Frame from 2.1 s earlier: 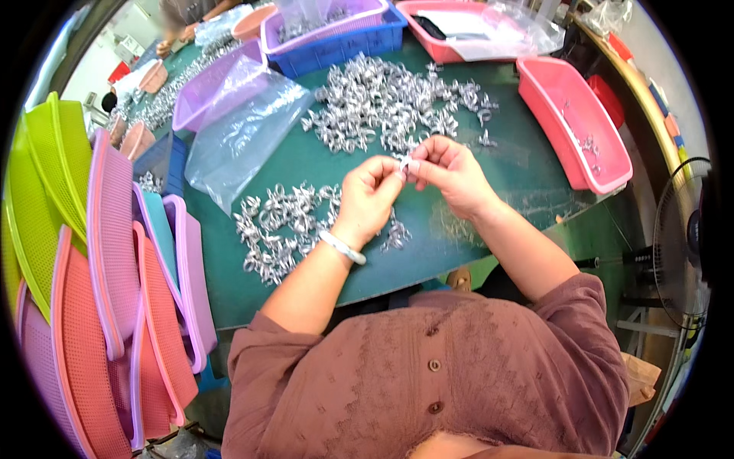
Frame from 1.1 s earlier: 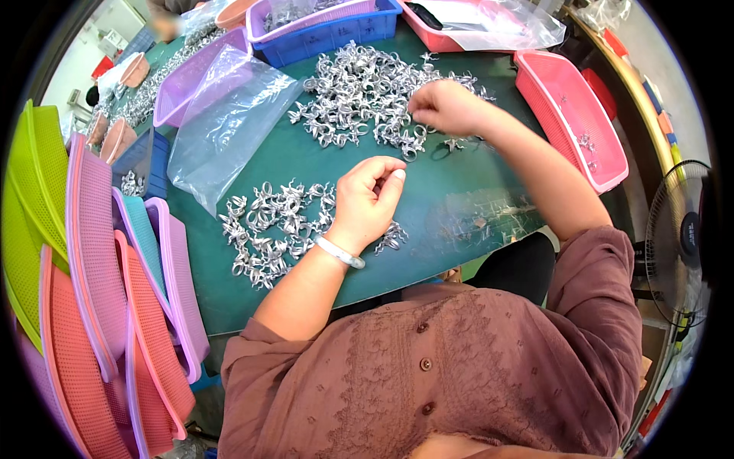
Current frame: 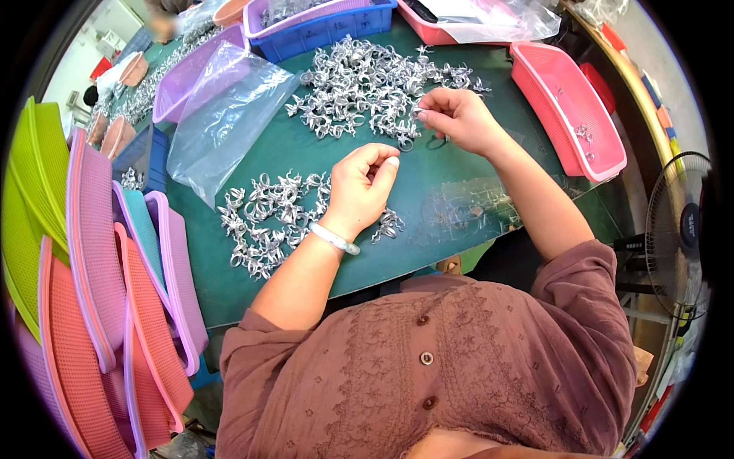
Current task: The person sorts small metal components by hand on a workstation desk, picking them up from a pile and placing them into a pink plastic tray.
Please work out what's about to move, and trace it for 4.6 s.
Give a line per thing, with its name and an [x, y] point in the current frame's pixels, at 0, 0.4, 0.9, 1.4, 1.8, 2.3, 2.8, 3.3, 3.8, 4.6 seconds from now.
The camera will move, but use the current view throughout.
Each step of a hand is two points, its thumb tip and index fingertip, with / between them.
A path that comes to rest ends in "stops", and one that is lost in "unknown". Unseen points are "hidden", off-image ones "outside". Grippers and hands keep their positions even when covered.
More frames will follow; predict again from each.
silver metal ring: [417, 111] [401, 143] [405, 149] [405, 153] [406, 152] [407, 153] [404, 151] [404, 151] [412, 144] [420, 175]
left hand: [393, 161]/[395, 156] [389, 153]/[393, 148] [384, 151]/[389, 139] [398, 163]/[395, 155] [397, 163]/[394, 156] [394, 163]/[393, 154] [393, 160]/[394, 150] [393, 158]/[396, 149] [412, 146]/[418, 141] [411, 158]/[409, 147]
right hand: [423, 113]/[423, 112] [413, 149]/[411, 138] [415, 155]/[417, 142] [414, 154]/[413, 142] [411, 157]/[409, 145] [412, 160]/[408, 150] [409, 161]/[407, 154] [410, 163]/[409, 155] [431, 150]/[428, 145] [419, 154]/[415, 153]

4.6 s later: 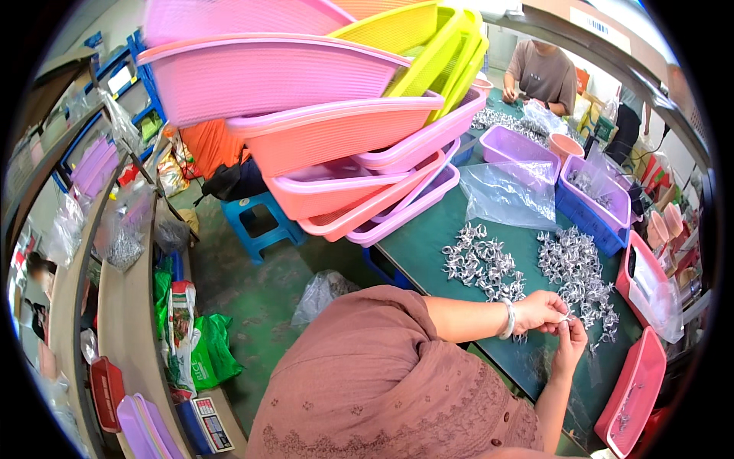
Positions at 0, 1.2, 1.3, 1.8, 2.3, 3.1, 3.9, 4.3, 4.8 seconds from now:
silver metal ring: [565, 320] [570, 339] [570, 340] [569, 345] [551, 323] [538, 288] hidden hidden hidden
left hand: [561, 318]/[565, 314] [566, 342]/[570, 337] [566, 342]/[569, 337] [563, 349]/[566, 344] [547, 324]/[549, 322] [534, 289]/[533, 289] [545, 293]/[541, 290] [548, 293]/[544, 292] [564, 282]/[565, 281]
right hand: [563, 323]/[562, 321] [576, 343]/[574, 338] [576, 344]/[574, 340] [574, 347]/[566, 352] [556, 321]/[550, 331] [540, 289]/[545, 297] [547, 283]/[547, 281] [551, 284]/[548, 283] [581, 284]/[578, 276]

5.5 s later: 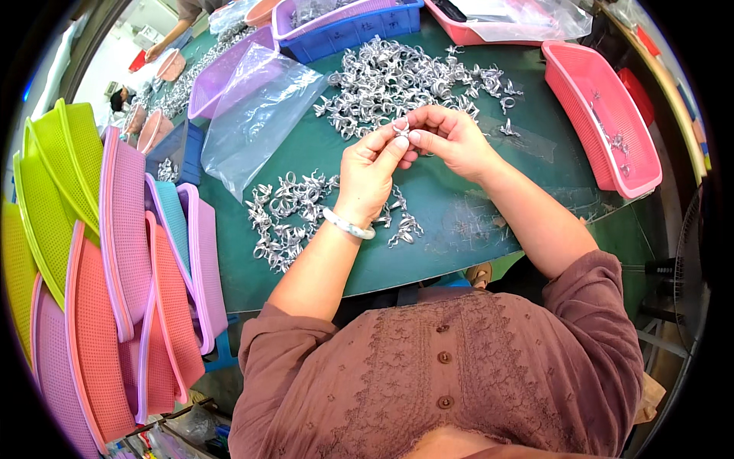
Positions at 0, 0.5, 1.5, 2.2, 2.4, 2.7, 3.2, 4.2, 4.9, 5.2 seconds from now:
silver metal ring: [403, 133] [404, 135] [404, 138] [404, 136] [404, 136] [404, 139] [407, 142] [407, 147] stops
left hand: [401, 138]/[405, 122] [396, 141]/[404, 127] [393, 140]/[404, 131] [392, 141]/[405, 133] [391, 141]/[406, 135] [392, 140]/[404, 133] [403, 147]/[397, 120] [402, 156]/[389, 107] stops
right hand: [413, 136]/[401, 127] [414, 139]/[404, 135] [416, 137]/[407, 134] [415, 136]/[407, 136] [415, 137]/[407, 137] [414, 141]/[409, 138] [418, 141]/[414, 130] [422, 140]/[412, 139] [427, 139]/[416, 140] [431, 126]/[419, 124]

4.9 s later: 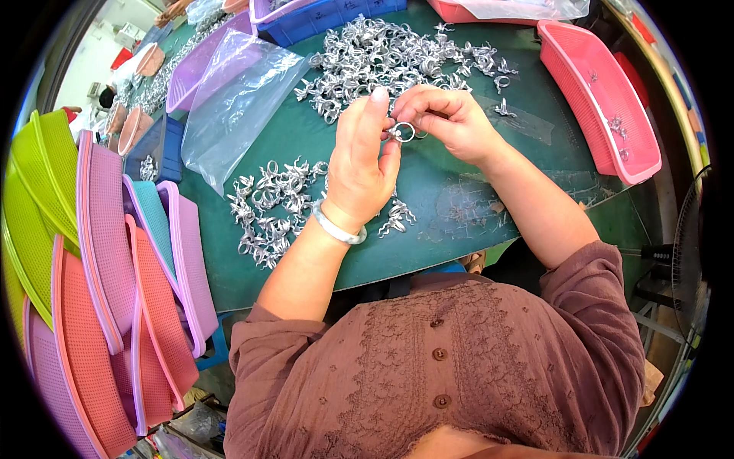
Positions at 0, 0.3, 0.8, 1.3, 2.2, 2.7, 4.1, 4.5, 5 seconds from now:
silver metal ring: [401, 132] [401, 133] [402, 132] [396, 134] [403, 189] stops
silver metal ring: hidden [420, 128] [420, 128] [420, 128] [405, 125] [394, 118] [394, 120] [394, 121] [396, 126]
left hand: [389, 139]/[376, 88] [388, 138]/[373, 86] [391, 141]/[359, 84] [394, 146]/[389, 101] [398, 141]/[392, 131] [388, 133]/[390, 122] [390, 132]/[390, 112] [398, 137]/[382, 102] [397, 138]/[378, 98]
right hand: [417, 120]/[405, 121] [421, 106]/[408, 105] [424, 100]/[411, 99] [427, 101]/[415, 98] [415, 131]/[407, 115] [408, 128]/[398, 105] [409, 123]/[404, 115] stops

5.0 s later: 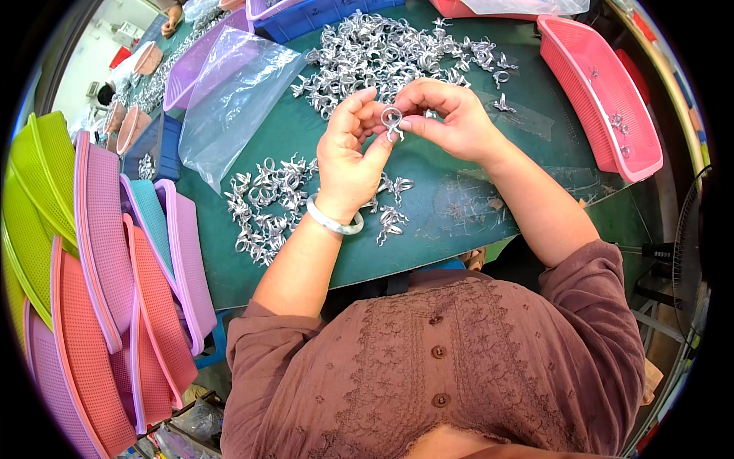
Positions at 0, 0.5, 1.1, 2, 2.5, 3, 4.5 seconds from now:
silver metal ring: [392, 122] [423, 175] [423, 175] [386, 118] [390, 117] [396, 118] [403, 205]
left hand: [393, 134]/[374, 93] [394, 136]/[394, 117] [444, 200]/[465, 164] [382, 119]/[389, 111] [381, 119]/[389, 111] [384, 124]/[395, 109] [398, 136]/[401, 127]
right hand: [404, 124]/[401, 113] [408, 124]/[405, 120] [415, 102]/[407, 96] [406, 126]/[392, 110] [405, 118]/[398, 111] [407, 115]/[400, 112] [419, 116]/[407, 112]

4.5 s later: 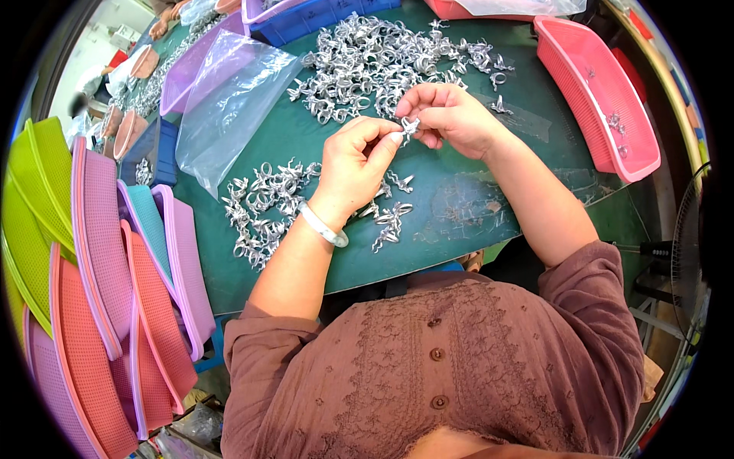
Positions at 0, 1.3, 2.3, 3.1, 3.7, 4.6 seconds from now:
silver metal ring: [408, 129] [464, 63] hidden hidden hidden hidden
silver metal ring: hidden [466, 117] [461, 116] [383, 114] stops
left hand: [395, 140]/[398, 130] [379, 129]/[382, 118] [394, 138]/[396, 130] [379, 123]/[376, 115] [383, 124]/[385, 109] [389, 128]/[387, 109]
right hand: [415, 120]/[404, 115] [475, 62]/[466, 48] [463, 116]/[461, 109] [400, 115]/[390, 106] stops

